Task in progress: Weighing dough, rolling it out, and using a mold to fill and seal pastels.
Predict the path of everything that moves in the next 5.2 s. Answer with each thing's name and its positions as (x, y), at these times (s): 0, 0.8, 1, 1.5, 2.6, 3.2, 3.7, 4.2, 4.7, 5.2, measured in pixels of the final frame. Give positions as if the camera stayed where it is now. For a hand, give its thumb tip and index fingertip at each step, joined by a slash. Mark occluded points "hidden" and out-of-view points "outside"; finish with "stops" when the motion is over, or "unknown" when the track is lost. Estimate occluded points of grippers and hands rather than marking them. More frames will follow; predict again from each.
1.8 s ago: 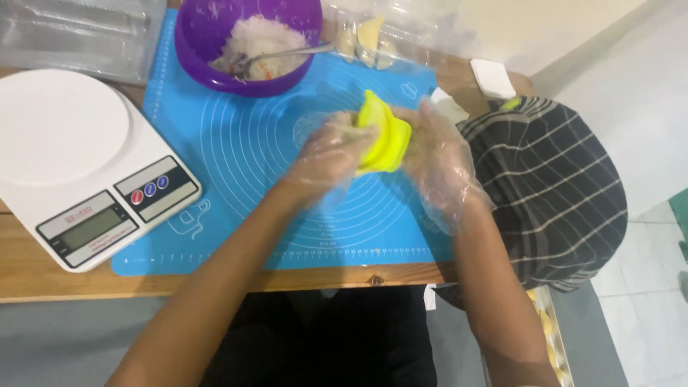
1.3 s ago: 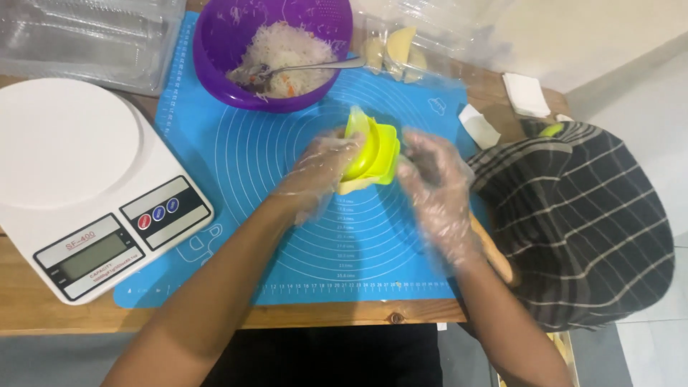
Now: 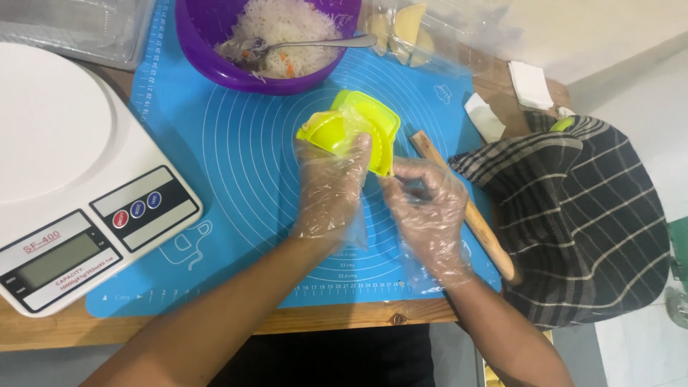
lime green pastel mold: (355, 131) (355, 123) (363, 132) (379, 202) (402, 162) (395, 159) (375, 138) (370, 140) (369, 139) (368, 131)
crescent-shaped pastel: hidden hidden hidden hidden (392, 163) (385, 156) (375, 151) (366, 146) (357, 141) (371, 156)
strip of excess dough: (389, 169) (406, 147) (422, 141) (470, 126) hidden hidden hidden hidden hidden hidden
left hand: (375, 128)/(335, 116) (367, 112)/(334, 103) (374, 111)/(348, 113) (390, 194)/(382, 168) (423, 182)/(399, 143) (420, 176)/(392, 139) (417, 162)/(357, 89) (373, 152)/(333, 89) (354, 113)/(347, 112) (391, 128)/(373, 124)
right hand: (377, 171)/(386, 164) (407, 159)/(418, 152) (426, 151)/(431, 142) (528, 124)/(528, 129) (453, 115)/(401, 151) (429, 117)/(394, 147) (390, 158)/(394, 123) (380, 170)/(388, 127) (422, 136)/(437, 107) (396, 147)/(377, 131)

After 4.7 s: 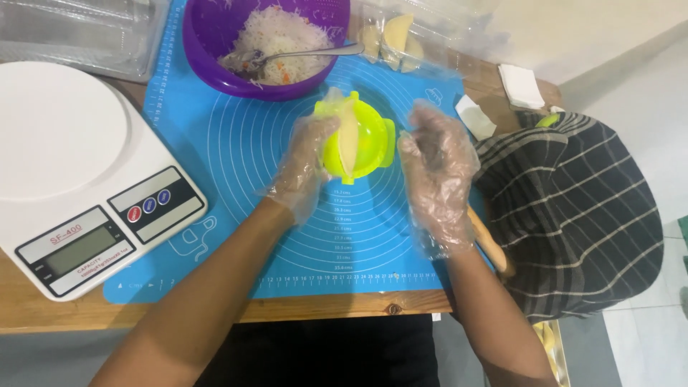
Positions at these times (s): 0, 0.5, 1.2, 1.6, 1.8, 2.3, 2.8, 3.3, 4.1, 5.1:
lime green pastel mold: (358, 138) (356, 131) (338, 137) (341, 136) (345, 136) (348, 136) (349, 137) (354, 141) stops
crescent-shaped pastel: (347, 140) (360, 153) (385, 151) (481, 28) (465, 16) (424, 30) (413, 35) (416, 38) (422, 41) (430, 53)
left hand: (342, 114)/(339, 115) (377, 127)/(362, 125) (346, 104)/(333, 101) (328, 109)/(333, 91) (326, 108)/(334, 91) (329, 112)/(329, 108) (330, 111)/(332, 106) (342, 147)/(338, 115) (346, 152)/(344, 118) (333, 111)/(327, 123)
right hand: (402, 131)/(414, 105) (381, 142)/(365, 130) (398, 134)/(382, 132) (489, 15)/(476, 17) (467, 17)/(465, 14) (427, 8)/(430, 22) (415, 17)/(418, 26) (417, 17)/(421, 29) (424, 12)/(458, 22) (470, 29)/(476, 39)

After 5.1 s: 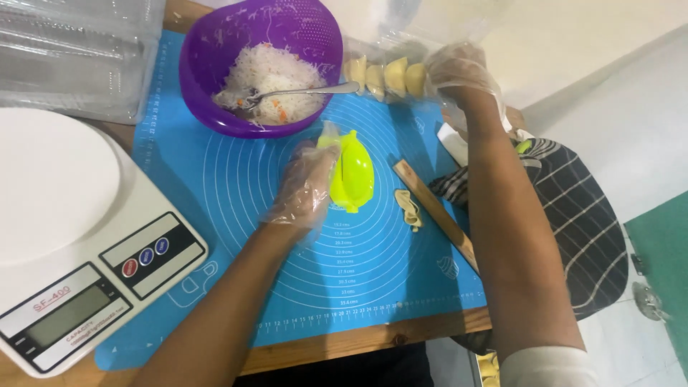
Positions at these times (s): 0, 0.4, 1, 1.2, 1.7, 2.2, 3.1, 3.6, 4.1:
lime green pastel mold: (349, 172) (352, 168) (403, 292) outside outside (454, 301) (419, 245) stops
strip of excess dough: (409, 210) (409, 210) (409, 210) (409, 210) (409, 210) (402, 207) (517, 345) hidden hidden
black checkered cloth: (572, 220) (572, 220) (572, 220) (572, 220) (572, 220) (572, 220) (572, 220) (600, 245) (643, 240)
left hand: (332, 142)/(325, 152) (332, 141)/(344, 127) (419, 236)/(420, 228) (393, 202)/(391, 193) (394, 237)/(411, 204) (403, 197)/(406, 199) (499, 337)/(500, 316) (554, 343)/(529, 333) (658, 323)/(636, 326)
right hand: (449, 62)/(455, 71) (468, 55)/(467, 64) (449, 300)/(414, 283) outside/(423, 376) outside (498, 321)/(485, 275) (507, 348)/(509, 335) outside (443, 345)/(433, 334)

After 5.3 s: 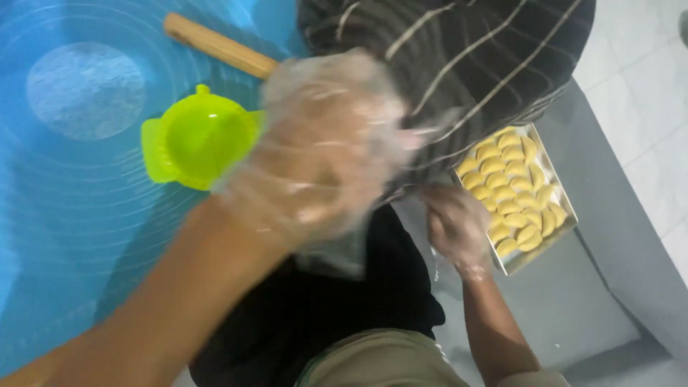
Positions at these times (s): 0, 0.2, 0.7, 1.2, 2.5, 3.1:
black checkered cloth: (457, 65) (452, 79) (443, 87) stops
white folded tissue: hidden hidden hidden (394, 227) (350, 264) (340, 263)
left hand: (366, 158)/(364, 124) (376, 124)/(359, 87) (332, 226)/(332, 181) (346, 235)/(373, 230) (331, 280)/(328, 261) (342, 271)/(332, 260)
right hand: (444, 204)/(429, 193) (422, 187)/(423, 194) (428, 204)/(430, 204) (392, 211)/(387, 196) (355, 255)/(351, 251) (338, 261)/(328, 236)

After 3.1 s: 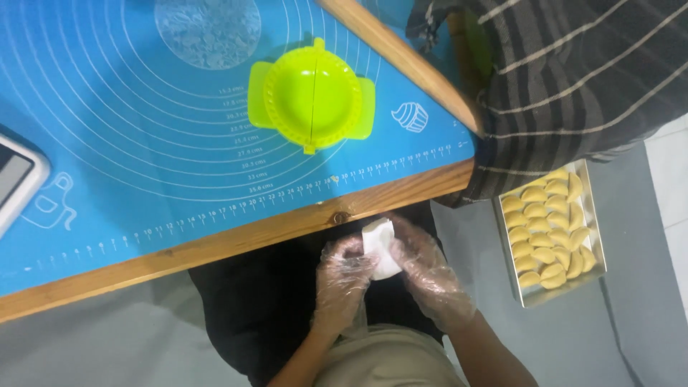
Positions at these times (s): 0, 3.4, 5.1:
lime green pastel mold: (312, 97) outside outside
white folded tissue: (381, 248) outside (115, 109)
left hand: (378, 256)/(369, 245) outside (79, 1)/outside
right hand: (387, 244)/(376, 218) outside (138, 99)/(148, 91)

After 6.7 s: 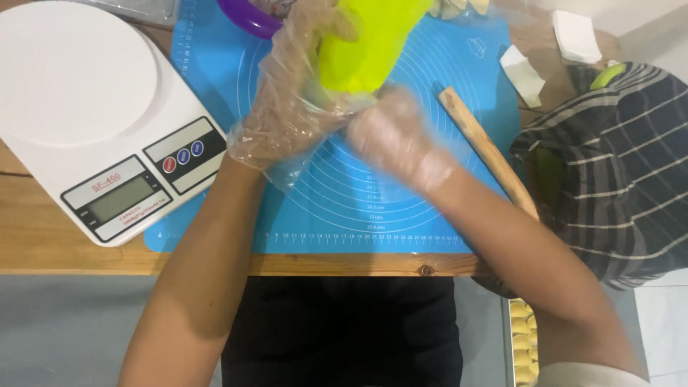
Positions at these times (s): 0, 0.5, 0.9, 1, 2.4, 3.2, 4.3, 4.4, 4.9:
lime green pastel mold: (371, 41) (379, 44) (375, 46) (377, 50) (375, 127) (316, 94) stops
white folded tissue: (387, 95) (338, 191) (321, 193) (286, 377) (517, 275) (557, 128) (483, 84) (474, 85) (503, 89)
wooden rolling pin: (489, 154) (489, 154) (489, 154) (489, 154) (489, 154) (468, 173) (391, 128) stops
left hand: (372, 95)/(343, 29) (380, 95)/(353, 38) (384, 98)/(357, 36) (386, 102)/(360, 37) (385, 175)/(376, 108) (478, 170)/(478, 175) (390, 113)/(407, 131) (385, 115)/(405, 132) (384, 117)/(403, 133)
right hand: (369, 98)/(396, 109) (366, 202)/(349, 181) (365, 185)/(325, 185) (303, 381)/(288, 370) (525, 258)/(512, 242) (587, 174)/(580, 134) (493, 78)/(494, 91) (496, 100)/(492, 99) (521, 76)/(506, 85)

